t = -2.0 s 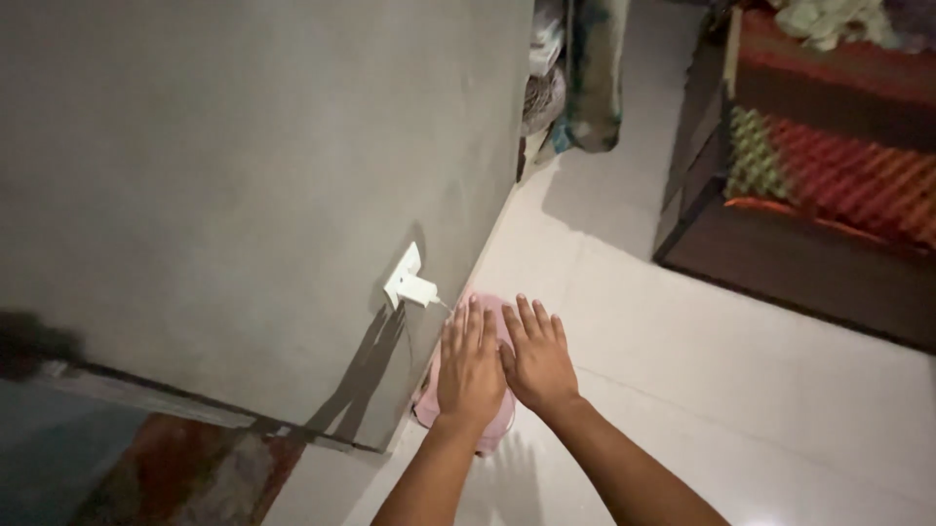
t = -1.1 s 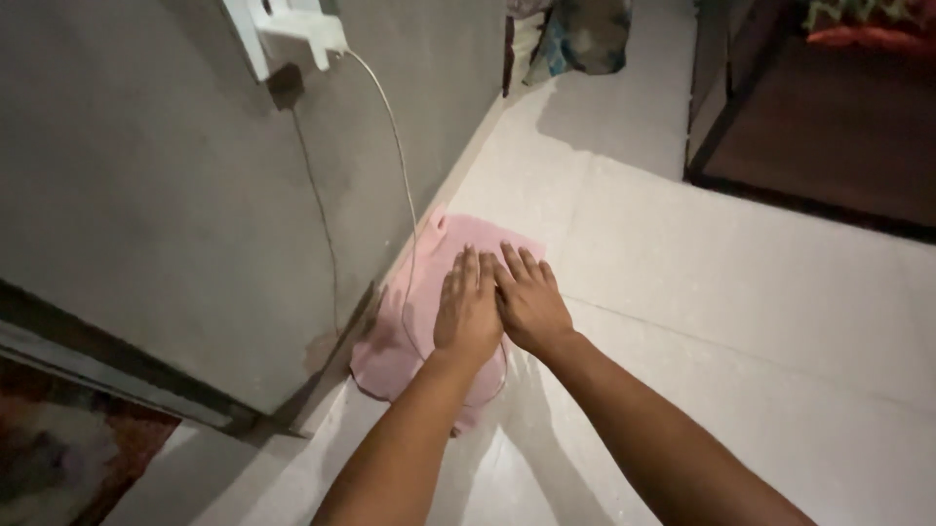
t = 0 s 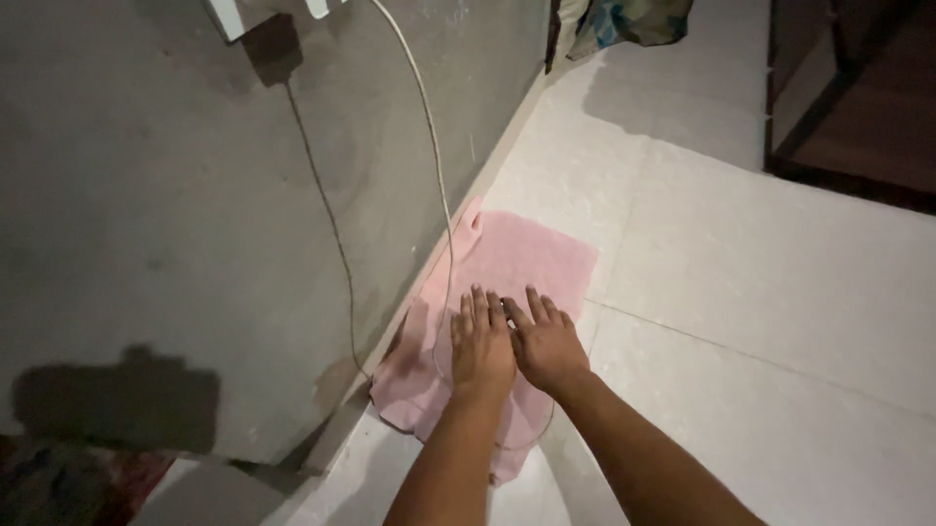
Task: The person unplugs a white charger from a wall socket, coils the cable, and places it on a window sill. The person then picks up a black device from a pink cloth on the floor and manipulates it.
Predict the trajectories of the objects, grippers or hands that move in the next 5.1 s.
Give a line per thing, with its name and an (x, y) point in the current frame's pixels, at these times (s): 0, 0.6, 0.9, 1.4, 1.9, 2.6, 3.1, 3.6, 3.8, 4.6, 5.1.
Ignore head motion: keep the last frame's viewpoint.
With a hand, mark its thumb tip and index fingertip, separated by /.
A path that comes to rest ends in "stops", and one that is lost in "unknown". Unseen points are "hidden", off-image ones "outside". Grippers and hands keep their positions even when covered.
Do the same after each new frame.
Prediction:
black earbud case: (507, 308) (507, 308) (526, 334) (542, 371) (546, 368) (553, 349) (539, 345) (548, 345) (549, 340) (549, 332) (552, 340)
white charging cable: (450, 263) (450, 263) (448, 253) (453, 333) (461, 343) (451, 345) (448, 344) (463, 339) (471, 340) (468, 339) (479, 351)
left hand: (504, 331)/(489, 290) (504, 343)/(491, 294) (514, 358)/(500, 310) (536, 369)/(527, 330) (558, 364)/(534, 351) (554, 342)/(549, 327) (538, 336)/(530, 317) (548, 335)/(542, 318) (548, 331)/(542, 316) (549, 321)/(541, 307) (561, 325)/(558, 331)
right hand: (513, 334)/(508, 298) (520, 351)/(527, 332) (523, 353)/(517, 337) (544, 375)/(542, 370) (566, 361)/(561, 335) (570, 360)/(566, 363) (557, 355)/(551, 359) (565, 355)/(558, 358) (569, 352)/(560, 354) (570, 346)/(561, 347) (571, 341)/(567, 351)

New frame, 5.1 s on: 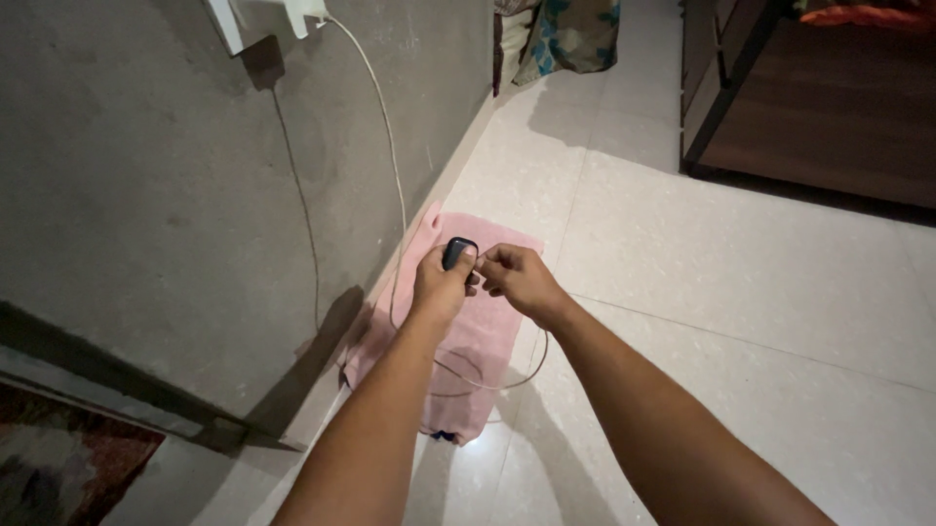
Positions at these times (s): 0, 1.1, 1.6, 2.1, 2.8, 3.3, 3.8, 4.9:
black earbud case: (459, 256) (439, 253) (447, 258) (465, 252) (471, 244) (456, 246) (468, 251) (471, 255)
white charging cable: (398, 270) (384, 259) (383, 251) (407, 238) stops
left hand: (472, 250)/(471, 258) (454, 252)/(447, 253) (456, 258)/(455, 253) (467, 258)/(462, 249) (458, 243)/(453, 238) (456, 241)/(460, 231) (459, 245)/(459, 238) (455, 246)/(464, 241)
right hand: (480, 261)/(480, 272) (480, 256)/(479, 252) (478, 259)/(478, 251) (481, 258)/(481, 243) (478, 253)/(486, 238) (473, 249)/(480, 230) (473, 256)/(476, 244) (475, 263)/(478, 249)

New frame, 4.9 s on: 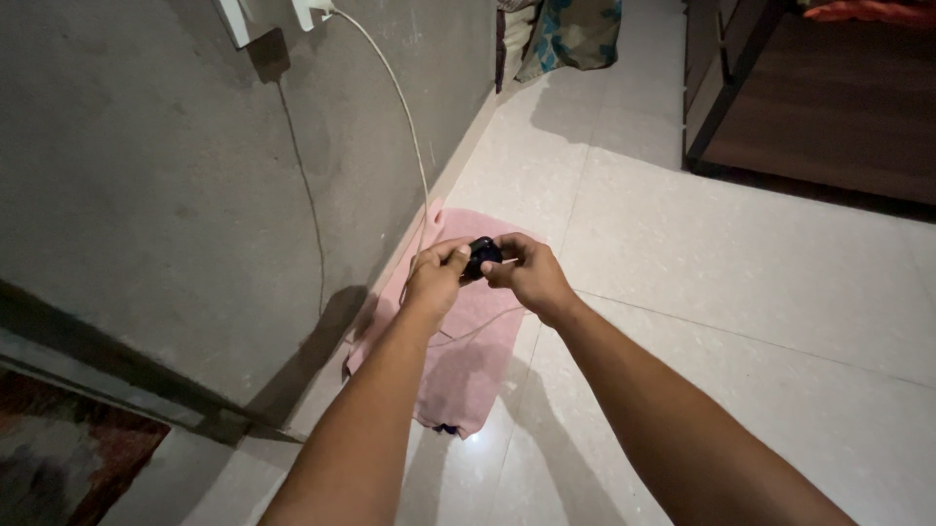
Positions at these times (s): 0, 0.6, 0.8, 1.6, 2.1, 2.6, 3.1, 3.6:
black earbud: hidden hidden hidden hidden (488, 256) (491, 259) (512, 229) (501, 236)
left hand: (467, 248)/(476, 243) (459, 238)/(465, 248) (461, 237)/(465, 249) (461, 236)/(466, 247) (465, 237)/(466, 249) (471, 242)/(467, 250) (462, 244)/(460, 255) (457, 241)/(455, 250)
right hand: (486, 265)/(490, 250) (488, 272)/(492, 255) (489, 271)/(496, 256) (489, 271)/(498, 248) (494, 266)/(496, 248) (494, 269)/(492, 254) (520, 224)/(508, 227) (510, 240)/(501, 233)

